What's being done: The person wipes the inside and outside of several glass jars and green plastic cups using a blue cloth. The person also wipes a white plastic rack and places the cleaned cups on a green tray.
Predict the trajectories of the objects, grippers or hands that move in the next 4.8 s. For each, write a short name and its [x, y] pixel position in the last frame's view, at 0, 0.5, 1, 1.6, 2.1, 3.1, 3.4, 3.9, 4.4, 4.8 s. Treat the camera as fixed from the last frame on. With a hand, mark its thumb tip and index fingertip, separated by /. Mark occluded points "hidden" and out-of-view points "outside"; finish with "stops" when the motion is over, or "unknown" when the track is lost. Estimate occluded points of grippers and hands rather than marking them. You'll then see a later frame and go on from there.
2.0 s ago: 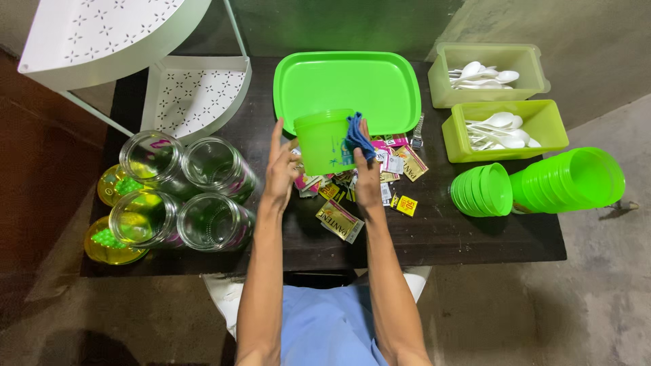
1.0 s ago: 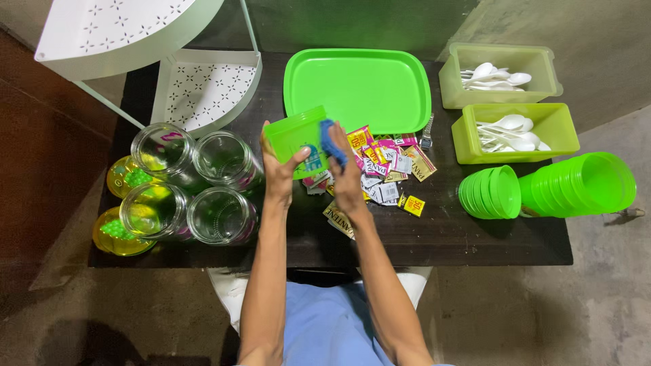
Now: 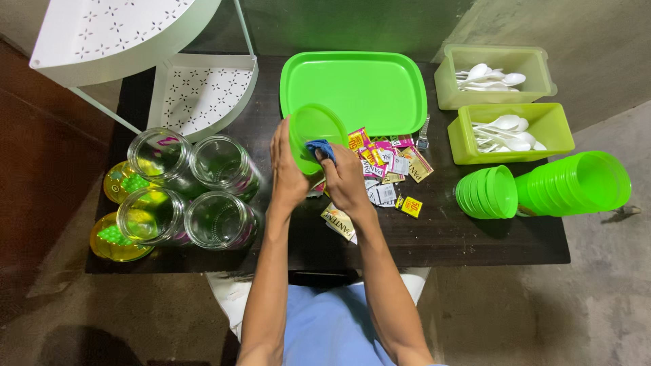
green plastic cup with blue print: [317, 138] [303, 133] [317, 133] [310, 140] [305, 134] [306, 138] [312, 140] [330, 143] [339, 116] [321, 131]
blue cloth: [320, 149] [317, 143] [355, 130] [348, 139] [348, 141] [351, 140] [321, 153] [350, 143] [338, 156] [324, 162]
left hand: [325, 163]/[285, 117] [301, 145]/[301, 133] [285, 143]/[297, 129] [305, 159]/[286, 121] [293, 151]/[288, 127] [284, 153]/[297, 133] [323, 164]/[300, 127] [323, 170]/[327, 124] [317, 153]/[310, 134] [303, 135]/[311, 125]
right hand: [323, 159]/[317, 151] [315, 160]/[305, 133] [351, 146]/[359, 119] [347, 148]/[347, 122] [356, 147]/[346, 135] [344, 142]/[339, 122] [328, 160]/[317, 142] [347, 141]/[333, 138] [325, 158]/[325, 145] [322, 177]/[313, 155]

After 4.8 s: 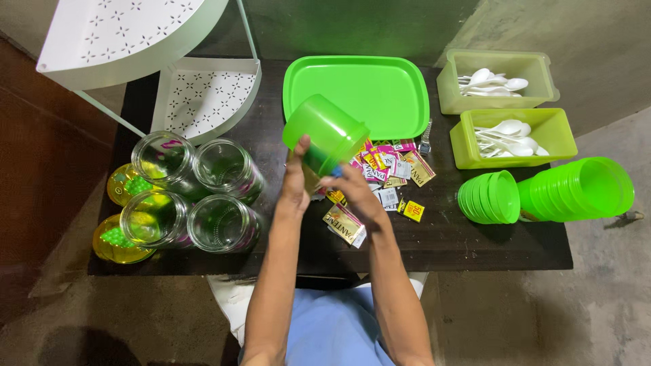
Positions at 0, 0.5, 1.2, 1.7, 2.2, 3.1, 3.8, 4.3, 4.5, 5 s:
green plastic cup with blue print: [325, 134] [326, 135] [330, 141] [327, 140] [336, 145] [318, 143] [348, 128] [309, 139] [300, 134] [313, 141]
blue cloth: [328, 165] [329, 169] [326, 168] [323, 167] [333, 150] [316, 174] [339, 163] [329, 156] [301, 172] [334, 166]
left hand: [307, 138]/[315, 127] [304, 145]/[316, 133] [306, 144]/[316, 135] [314, 149]/[308, 131] [320, 163]/[314, 126] [296, 142]/[306, 131] [293, 146]/[300, 131] [291, 143]/[296, 127] [284, 140]/[279, 125] [308, 150]/[290, 125]
right hand: [326, 180]/[317, 158] [311, 188]/[313, 170] [325, 192]/[318, 172] [306, 186]/[311, 170] [357, 147]/[342, 142] [296, 188]/[303, 156] [328, 173]/[331, 164] [341, 153]/[323, 140] [288, 181]/[294, 151] [345, 149]/[328, 137]

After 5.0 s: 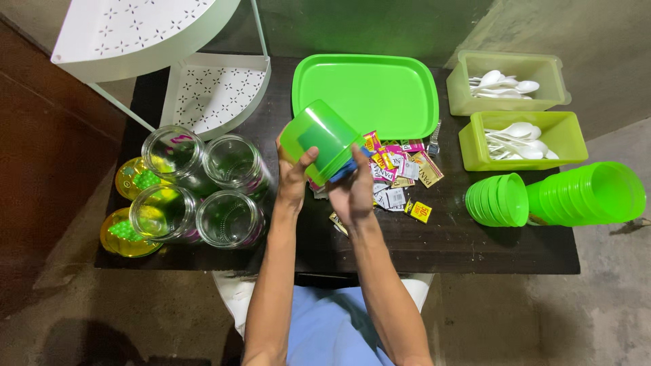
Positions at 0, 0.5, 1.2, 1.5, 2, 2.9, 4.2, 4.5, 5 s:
green plastic cup with blue print: [320, 140] [316, 135] [317, 139] [335, 150] [338, 139] [337, 160] [328, 163] [332, 162] [339, 148]
blue cloth: [341, 166] [338, 163] [339, 146] [371, 129] [334, 151] [353, 139] [361, 144] [366, 150] [357, 153]
left hand: [316, 149]/[297, 123] [316, 147]/[280, 117] [340, 164]/[296, 122] [350, 184]/[315, 120] [346, 164]/[313, 113] [351, 185]/[328, 129] [320, 170]/[315, 144] [318, 165]/[313, 146] [346, 165]/[327, 133]
right hand: [353, 148]/[335, 136] [341, 154]/[328, 145] [333, 162]/[343, 127] [375, 135]/[364, 114] [333, 166]/[328, 141] [347, 147]/[350, 120] [365, 153]/[354, 137] [369, 157]/[359, 143] [361, 169]/[355, 141]

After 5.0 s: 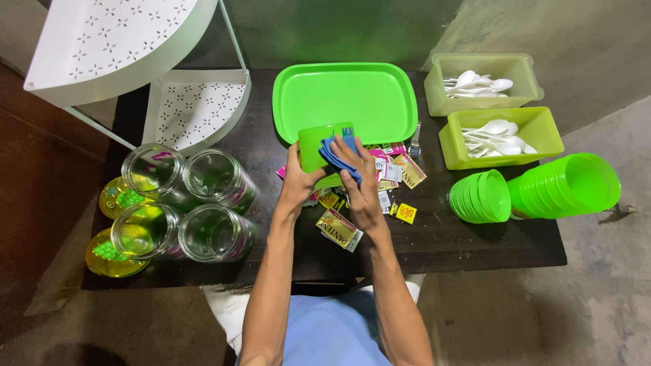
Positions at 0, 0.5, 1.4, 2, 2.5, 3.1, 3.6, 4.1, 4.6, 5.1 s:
green plastic cup with blue print: [323, 153] [307, 161] [304, 155] [303, 162] [308, 164] [302, 161] [307, 161] [290, 157] [303, 161] [301, 156]
blue cloth: [340, 157] [325, 149] [328, 149] [319, 146] [332, 134] [321, 134] [334, 133] [298, 153] [323, 139] [315, 147]
left hand: [330, 168]/[311, 138] [323, 173]/[302, 147] [324, 173]/[295, 138] [321, 174]/[293, 141] [316, 178]/[297, 143] [321, 175]/[286, 134] [321, 179]/[279, 132] [310, 171]/[273, 132] [320, 177]/[288, 135] [321, 167]/[284, 132]
right hand: [343, 172]/[337, 145] [329, 162]/[329, 137] [325, 161]/[331, 131] [318, 162]/[318, 132] [332, 144]/[330, 123] [318, 148]/[321, 117] [326, 146]/[338, 112] [292, 176]/[287, 142] [315, 152]/[324, 117] [312, 163]/[309, 130]

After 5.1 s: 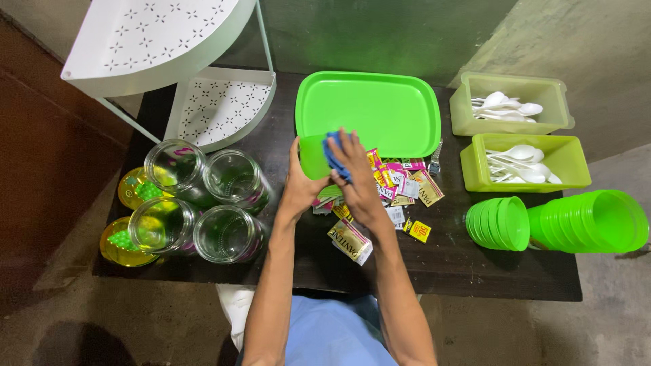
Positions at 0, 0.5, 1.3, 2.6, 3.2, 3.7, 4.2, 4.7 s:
green plastic cup with blue print: [318, 162] [328, 164] [339, 166] [327, 172] [333, 174] [346, 169] [345, 177] [388, 173]
blue cloth: [336, 155] [342, 161] [369, 158] [343, 151] [346, 149] [369, 147] [375, 157] [432, 206]
left hand: [338, 175]/[304, 136] [348, 177]/[322, 137] [333, 182]/[324, 140] [328, 168]/[310, 150] [340, 173]/[328, 146] [331, 163]/[334, 155] [327, 176]/[338, 157] [368, 152]/[381, 155]
right hand: [331, 170]/[331, 137] [339, 179]/[336, 148] [372, 169]/[366, 139] [342, 169]/[339, 139] [344, 168]/[337, 142] [373, 158]/[373, 131] [381, 164]/[370, 144] [448, 196]/[444, 187]

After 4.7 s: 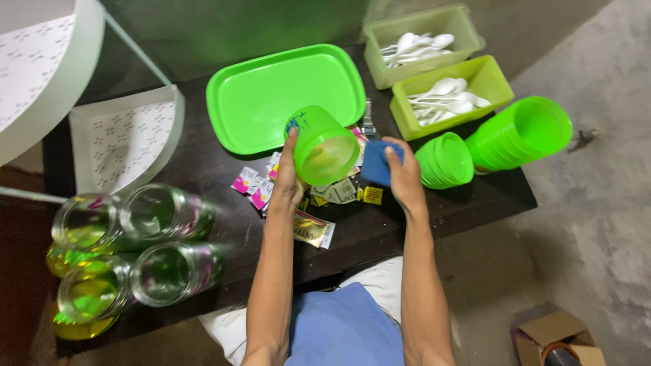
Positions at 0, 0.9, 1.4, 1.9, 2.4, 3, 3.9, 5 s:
green plastic cup with blue print: [321, 145] [338, 146] [282, 104] [247, 84] [238, 72] [226, 67] [226, 62] [234, 63]
left hand: [291, 132]/[311, 130] [301, 125]/[332, 127] [236, 114]/[249, 107] [232, 98]/[224, 92] [221, 84]/[217, 78] [206, 74]/[193, 55] [219, 71]/[204, 58] [424, 110]/[424, 96]
right hand: [387, 150]/[382, 142] [332, 184]/[364, 118] [280, 139]/[309, 77] [244, 105]/[262, 64] [238, 95]/[253, 53] [244, 86]/[249, 46] [239, 68]/[240, 37] [446, 128]/[443, 119]

